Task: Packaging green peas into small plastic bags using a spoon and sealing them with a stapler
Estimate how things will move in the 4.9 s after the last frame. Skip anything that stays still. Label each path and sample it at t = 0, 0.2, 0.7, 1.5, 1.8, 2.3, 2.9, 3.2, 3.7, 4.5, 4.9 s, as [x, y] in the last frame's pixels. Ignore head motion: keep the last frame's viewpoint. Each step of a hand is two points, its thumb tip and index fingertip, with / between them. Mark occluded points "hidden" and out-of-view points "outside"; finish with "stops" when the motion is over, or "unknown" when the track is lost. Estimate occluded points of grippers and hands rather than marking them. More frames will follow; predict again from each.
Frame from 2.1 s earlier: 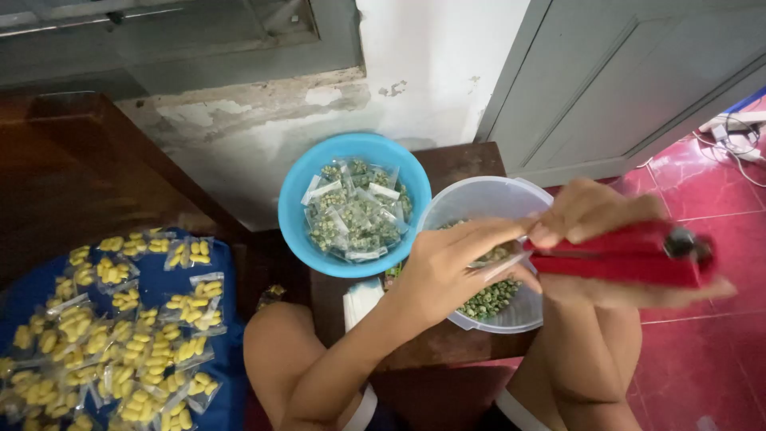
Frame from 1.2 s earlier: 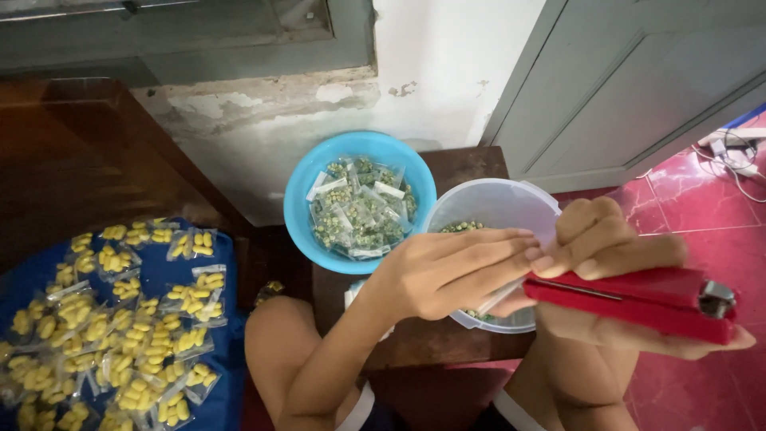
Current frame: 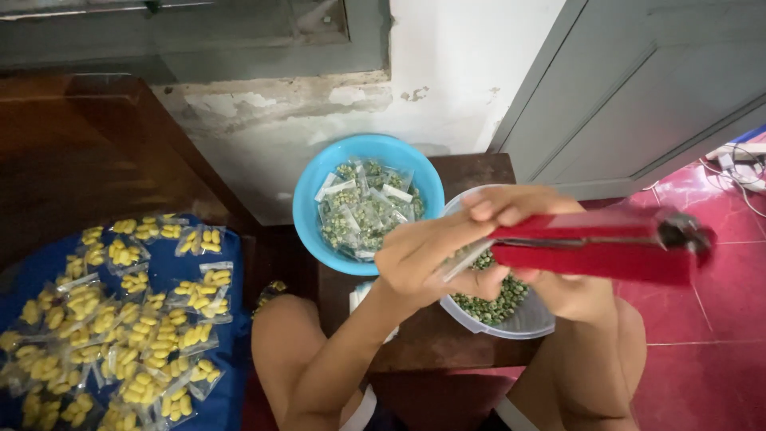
red stapler: [598, 245] [599, 251] [627, 224] [704, 274] [691, 302] [648, 373] [648, 393] [635, 397] [632, 389] [626, 405] [622, 411]
small plastic bag of green peas: [467, 260] [466, 260] [488, 249] [469, 251] [500, 289] [539, 308] [536, 304] [534, 312] [532, 314] [536, 325] [529, 328]
left hand: [504, 258]/[487, 218] [505, 252]/[488, 216] [495, 259]/[507, 217] [496, 252]/[512, 226] [532, 296]/[534, 262] [522, 321]/[523, 302] [511, 317]/[523, 302] [507, 326]/[521, 315] [505, 333]/[521, 323] [516, 343]/[522, 335] [505, 350]/[514, 339]
right hand: [514, 266]/[506, 221] [535, 300]/[524, 206] [552, 270]/[564, 202] [736, 314]/[724, 204] [596, 291]/[643, 270] [592, 350]/[612, 338] [558, 294]/[630, 347] [561, 301]/[631, 361] [552, 314]/[618, 351] [543, 331]/[633, 376] [531, 345]/[624, 382]

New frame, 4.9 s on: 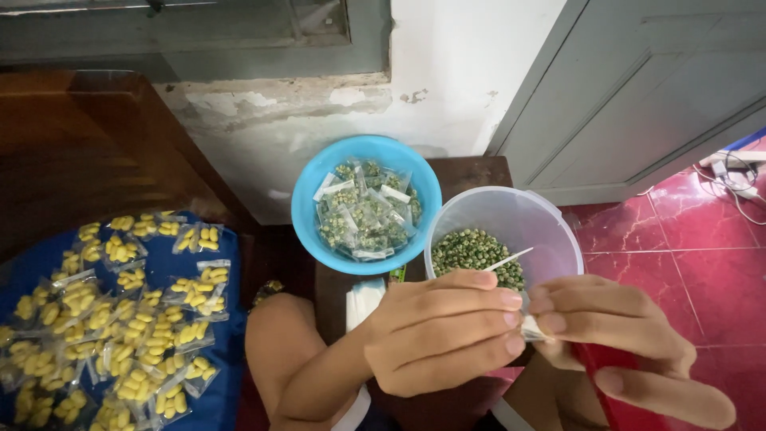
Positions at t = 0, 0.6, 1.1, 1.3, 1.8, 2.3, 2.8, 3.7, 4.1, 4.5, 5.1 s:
red stapler: [625, 400] [631, 370] [404, 338] [401, 327] [410, 331] [426, 336] [426, 336] hidden hidden hidden hidden
small plastic bag of green peas: [531, 326] [494, 275] [453, 233] [474, 234] [480, 264] [480, 260] [508, 284] [525, 301] [531, 324] [533, 328] [532, 334]
left hand: [509, 346]/[518, 335] [466, 279]/[489, 279] [455, 237]/[445, 215] [463, 234]/[454, 232] [484, 270]/[469, 266] [466, 274]/[477, 265] [498, 298]/[488, 282] [516, 309]/[512, 296] [506, 331]/[516, 321] [504, 332]/[520, 322] [492, 354]/[521, 334]
right hand: [533, 343]/[623, 379] [683, 429]/[556, 362] [405, 353]/[427, 339] [401, 338]/[418, 315] [390, 319]/[398, 309] [398, 414]/[427, 385] [529, 276]/[540, 275] [535, 304]/[549, 296] [542, 329]/[555, 316] [539, 332]/[554, 319] [542, 334]/[555, 324]

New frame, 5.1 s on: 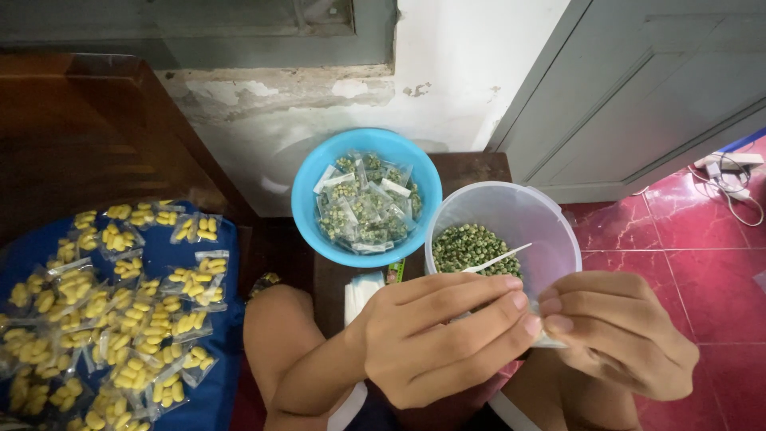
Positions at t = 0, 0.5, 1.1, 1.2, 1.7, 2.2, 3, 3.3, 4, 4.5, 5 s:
small plastic bag of green peas: [542, 327] [547, 333] [543, 332] [546, 335] [548, 341] [541, 341] [543, 344] [542, 344] [541, 344] [536, 343] [537, 336]
left hand: [507, 345]/[534, 325] [518, 341]/[538, 330] [523, 336]/[537, 325] [522, 344]/[540, 330] [523, 356]/[544, 343] [514, 356]/[535, 348] [514, 357]/[537, 348] [516, 353]/[538, 348] [516, 352]/[533, 347] [513, 345]/[528, 349] [529, 337]/[515, 349]
right hand: [549, 327]/[563, 317] [552, 331]/[565, 320] [548, 339]/[565, 322] [549, 344]/[568, 326] [552, 355]/[563, 337] [549, 356]/[557, 336] [561, 353]/[573, 340] [562, 355]/[565, 335] [564, 359]/[569, 340] [555, 353]/[560, 339] [558, 353]/[556, 344]

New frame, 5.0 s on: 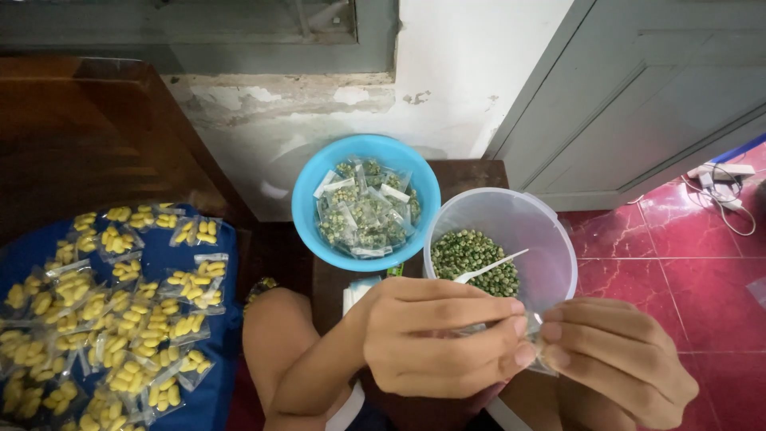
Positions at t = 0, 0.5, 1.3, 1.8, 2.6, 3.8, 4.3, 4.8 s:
small plastic bag of green peas: [535, 339] [535, 340] [537, 339] [537, 350] [513, 279] [415, 192] [427, 195] [441, 203]
left hand: [528, 338]/[514, 350] [513, 355]/[530, 358] [521, 347]/[528, 356] [520, 359]/[535, 358] [511, 297]/[504, 245] [394, 195]/[397, 172] [416, 204]/[416, 178] [431, 215]/[428, 198]
right hand: [555, 357]/[553, 348] [568, 373]/[554, 356] [570, 379]/[555, 353] [546, 360]/[547, 353] [565, 274]/[563, 265] [419, 316]/[416, 323] [415, 311]/[414, 311] [445, 375]/[436, 299]

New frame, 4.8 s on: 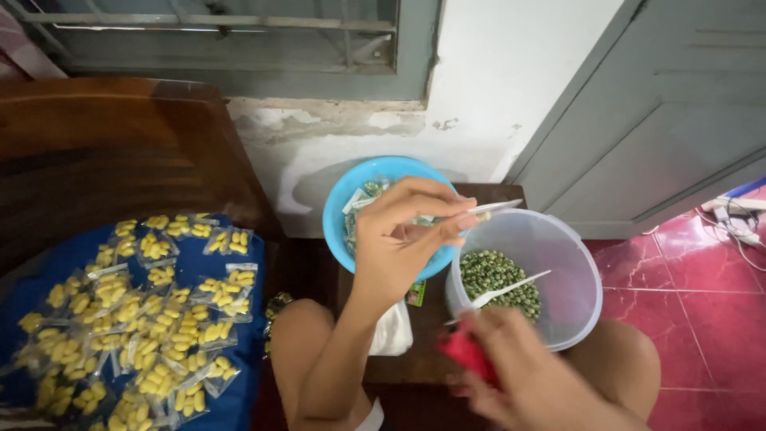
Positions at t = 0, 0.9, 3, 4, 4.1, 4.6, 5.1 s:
red stapler: [472, 356] [724, 361] [651, 283] [464, 416] [422, 402] [424, 352] [422, 354]
small plastic bag of green peas: [481, 213] [592, 296] [569, 265] [524, 231] [513, 233] [457, 223] [391, 329]
left hand: [471, 223]/[470, 208] [596, 324]/[571, 325] [592, 306]/[600, 225] [508, 226]/[521, 226] [497, 219]/[507, 225] [445, 212]/[458, 212] [382, 315]/[384, 306]
right hand: [470, 386]/[463, 310] outside/[738, 347] [685, 293]/[635, 258] [458, 424]/[453, 389] [409, 425]/[435, 388] [413, 367]/[437, 346] [411, 366]/[421, 336]

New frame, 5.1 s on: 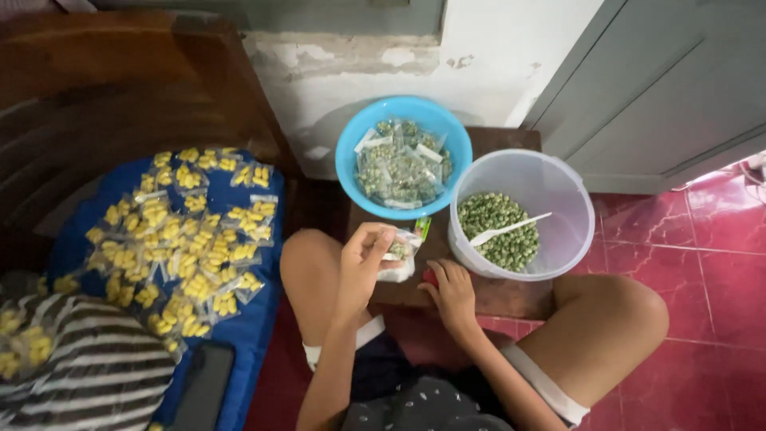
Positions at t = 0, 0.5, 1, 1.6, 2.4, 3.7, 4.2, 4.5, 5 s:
red stapler: [430, 278] [439, 281] [450, 284] stops
small plastic bag of green peas: [399, 247] [420, 265] [446, 275] [443, 260] [374, 139] hidden hidden hidden hidden
empty small clear plastic bag: hidden hidden hidden hidden hidden [398, 254] [405, 263] [433, 260] [485, 253]
left hand: [392, 234]/[394, 227] [427, 274]/[416, 254] [451, 281]/[444, 259] [443, 271]/[439, 257] [385, 146]/[378, 138] [402, 252]/[402, 256] [412, 253]/[413, 254] [425, 258]/[423, 250] [440, 255]/[465, 234]
right hand: [419, 288]/[430, 263] [436, 293]/[447, 269] [458, 278]/[477, 261] [449, 271]/[469, 246] [453, 244]/[462, 229] [457, 243]/[468, 233] [461, 244]/[469, 235] [459, 258]/[460, 244] [492, 254]/[499, 254]

